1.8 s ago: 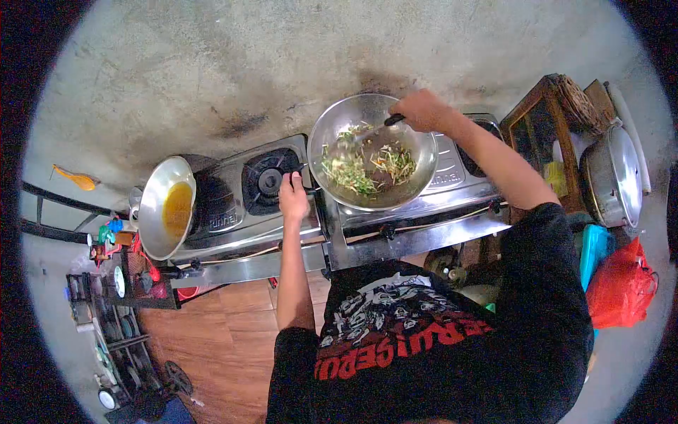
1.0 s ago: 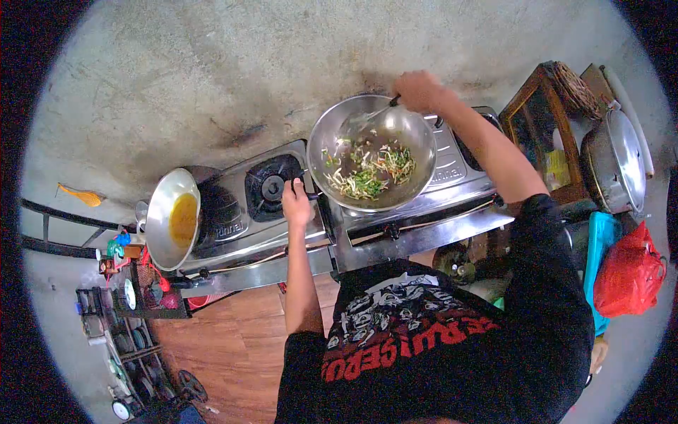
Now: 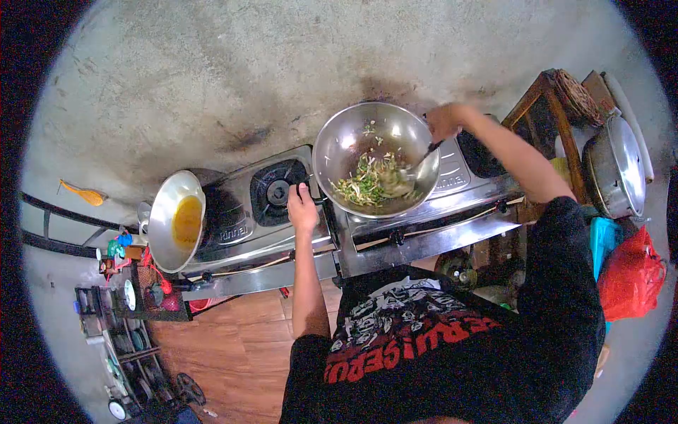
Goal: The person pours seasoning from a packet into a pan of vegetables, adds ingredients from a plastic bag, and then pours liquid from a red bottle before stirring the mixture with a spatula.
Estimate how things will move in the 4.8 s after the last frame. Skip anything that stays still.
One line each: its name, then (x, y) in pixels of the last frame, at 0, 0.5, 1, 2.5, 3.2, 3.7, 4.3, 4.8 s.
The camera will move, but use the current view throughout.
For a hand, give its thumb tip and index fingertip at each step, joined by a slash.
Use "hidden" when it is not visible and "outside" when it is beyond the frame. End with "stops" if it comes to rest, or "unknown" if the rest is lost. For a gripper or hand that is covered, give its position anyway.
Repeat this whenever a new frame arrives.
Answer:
metal spatula with black handle: (414, 166) (402, 137) (381, 121) (402, 164) (395, 118) (370, 143) (365, 128) (388, 163)
left hand: (302, 184)/(302, 190) (302, 184)/(302, 190) (303, 183)/(302, 189) (302, 184)/(298, 185) (300, 176)/(296, 178) (298, 167)/(291, 168) stops
right hand: (432, 138)/(436, 133) (433, 141)/(435, 135) (414, 128)/(415, 124) (435, 167)/(431, 164) (424, 115)/(421, 112) (403, 126)/(400, 122) (401, 124)/(398, 120) (425, 152)/(418, 148)

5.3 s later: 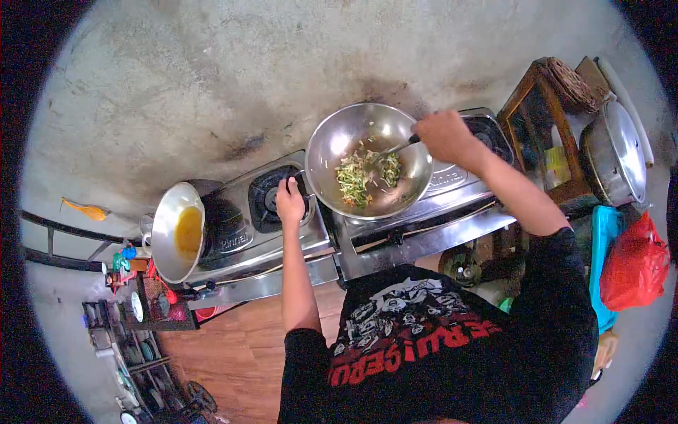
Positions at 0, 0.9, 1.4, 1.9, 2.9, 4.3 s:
metal spatula with black handle: (391, 152) (382, 139) (364, 151) (385, 123) (390, 117) (374, 158)
left hand: (292, 178)/(288, 179) (294, 180)/(288, 181) (295, 183)/(289, 184) (296, 184)/(291, 187) (308, 204)/(303, 203) (301, 194)/(291, 193)
right hand: (429, 138)/(427, 136) (420, 135)/(417, 133) (396, 135)/(392, 129) (419, 124)/(416, 121) (415, 138)/(413, 136) (410, 160)/(397, 150)

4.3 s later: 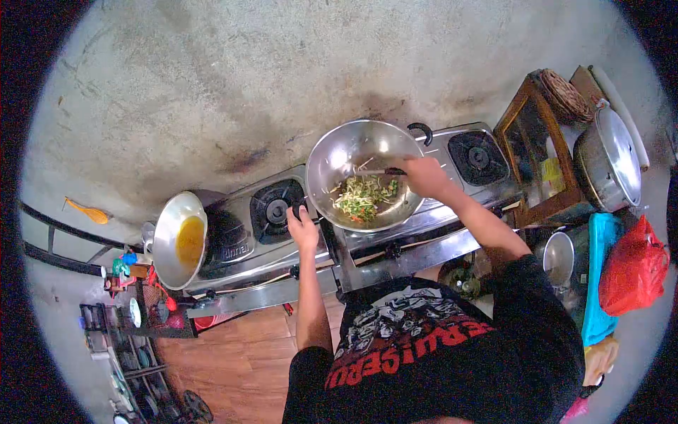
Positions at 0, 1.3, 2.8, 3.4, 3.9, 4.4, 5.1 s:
metal spatula with black handle: (372, 172) (404, 188) (358, 161) (371, 180) (392, 170) (406, 165) (410, 165)
left hand: (302, 207)/(292, 206) (301, 204)/(292, 204) (299, 194)/(287, 195) stops
right hand: (406, 174)/(394, 165) (433, 171)/(431, 168) (385, 139)/(382, 135) (409, 172)/(404, 166) (427, 155)/(419, 153) (439, 147)/(432, 143) (430, 149)/(426, 146)

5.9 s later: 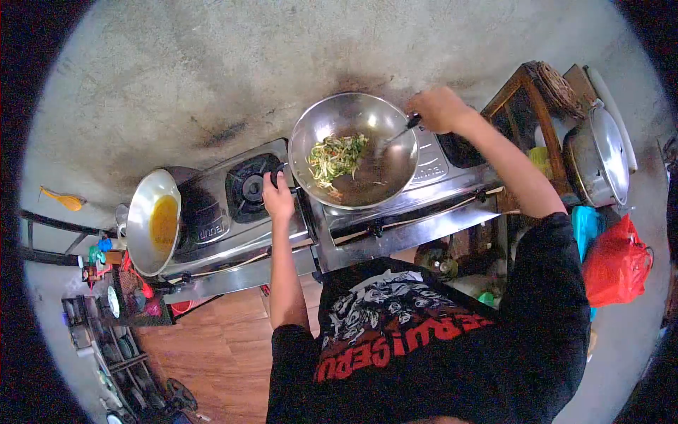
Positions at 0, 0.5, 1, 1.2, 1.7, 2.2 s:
metal spatula with black handle: (394, 138) (356, 133) (370, 146) (377, 112) (386, 120) (344, 123)
right hand: (421, 122)/(414, 115) (387, 122)/(383, 118) (398, 130)/(388, 125) (407, 116)/(405, 111) (409, 121)/(409, 115) (381, 113)/(377, 109)

